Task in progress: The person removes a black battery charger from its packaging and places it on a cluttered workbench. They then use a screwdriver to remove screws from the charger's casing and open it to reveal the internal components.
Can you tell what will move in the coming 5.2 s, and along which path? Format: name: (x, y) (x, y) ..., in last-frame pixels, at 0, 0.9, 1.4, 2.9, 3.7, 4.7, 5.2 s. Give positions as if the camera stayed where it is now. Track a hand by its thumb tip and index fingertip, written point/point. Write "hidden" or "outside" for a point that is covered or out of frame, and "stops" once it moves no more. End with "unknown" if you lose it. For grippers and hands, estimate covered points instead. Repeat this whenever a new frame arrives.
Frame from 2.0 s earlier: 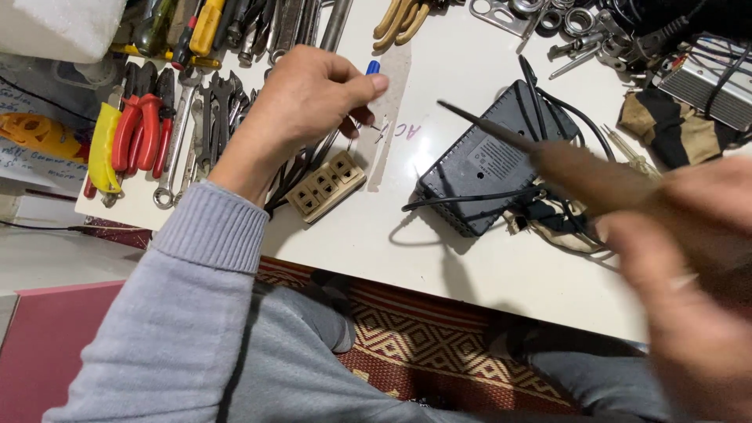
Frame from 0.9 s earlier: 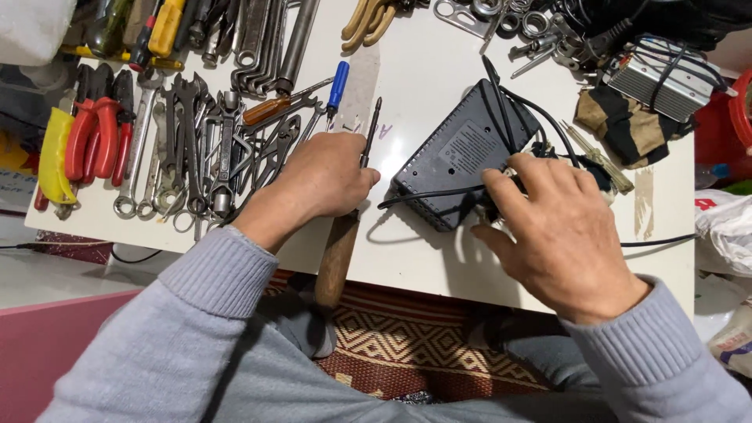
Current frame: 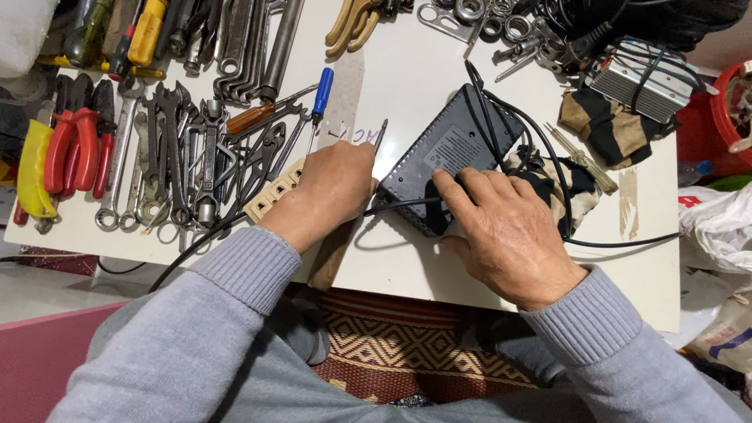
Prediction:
wooden-handled screwdriver: (345, 227) (362, 229) stops
black charger base with circuit board and cables: (452, 159) (457, 157) (458, 162) (522, 179) (566, 171) (488, 187) (486, 185)
black vented charger cover: hidden hidden hidden (492, 160) (512, 151) (442, 142) (432, 134)
left hand: (373, 183)/(359, 173) (425, 187)/(375, 186) (423, 179)/(391, 184) (527, 181)/(465, 142) (571, 171)/(492, 135) (468, 147)/(465, 150) (457, 147)/(428, 134)
right hand: (449, 244)/(439, 173) (452, 238)/(452, 188) (424, 237)/(474, 173) (491, 226)/(495, 163) (544, 208)/(514, 189) (497, 221)/(520, 197) (496, 234)/(504, 202)

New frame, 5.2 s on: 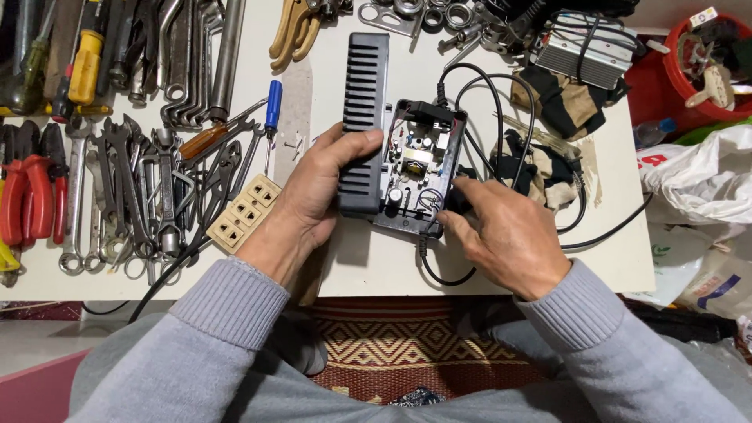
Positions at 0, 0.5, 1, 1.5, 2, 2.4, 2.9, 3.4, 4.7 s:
black charger base with circuit board and cables: (418, 167) (393, 135) (393, 135) (393, 135) (393, 135) (393, 135) (393, 135) (393, 135) (410, 161)
black vented charger cover: (363, 125) (376, 111) (428, 147) (455, 162) (480, 175) (462, 162) (455, 150) (457, 142) (617, 59)
left hand: (382, 134)/(365, 125) (324, 117)/(369, 122) (366, 128)/(411, 142) (409, 154)/(445, 169) (439, 176)/(482, 194) (403, 156)/(452, 172) (392, 152)/(441, 163) (402, 158)/(447, 166) (399, 179)/(362, 145)
right hand: (445, 214)/(450, 181) (463, 152)/(451, 133) (475, 152)/(472, 158) (527, 137)/(503, 144) (556, 152)/(532, 145) (533, 132)/(513, 133) (519, 115)/(510, 119) (530, 109)/(511, 102) (665, 82)/(662, 79)

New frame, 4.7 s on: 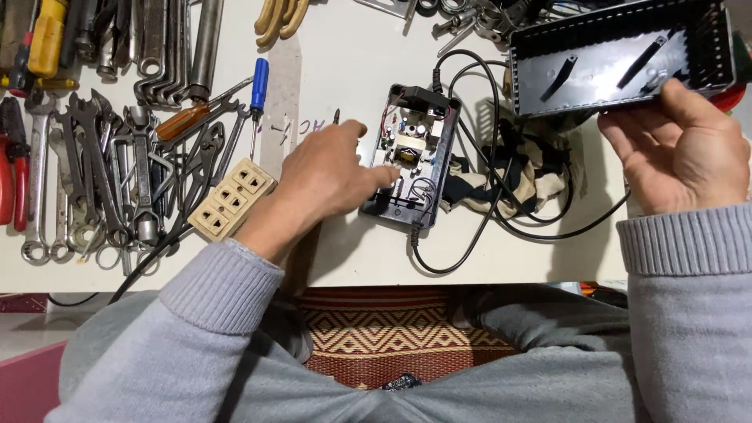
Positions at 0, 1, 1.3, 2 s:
black vented charger cover: (620, 59) (619, 73) (608, 83) (589, 107)
left hand: (400, 173)/(361, 136) (412, 195)/(365, 173) (409, 191)/(364, 174) (414, 196)/(372, 157)
right hand: (667, 84)/(661, 80) (652, 112)/(653, 103) (629, 121)/(629, 111) (614, 142)/(615, 145)

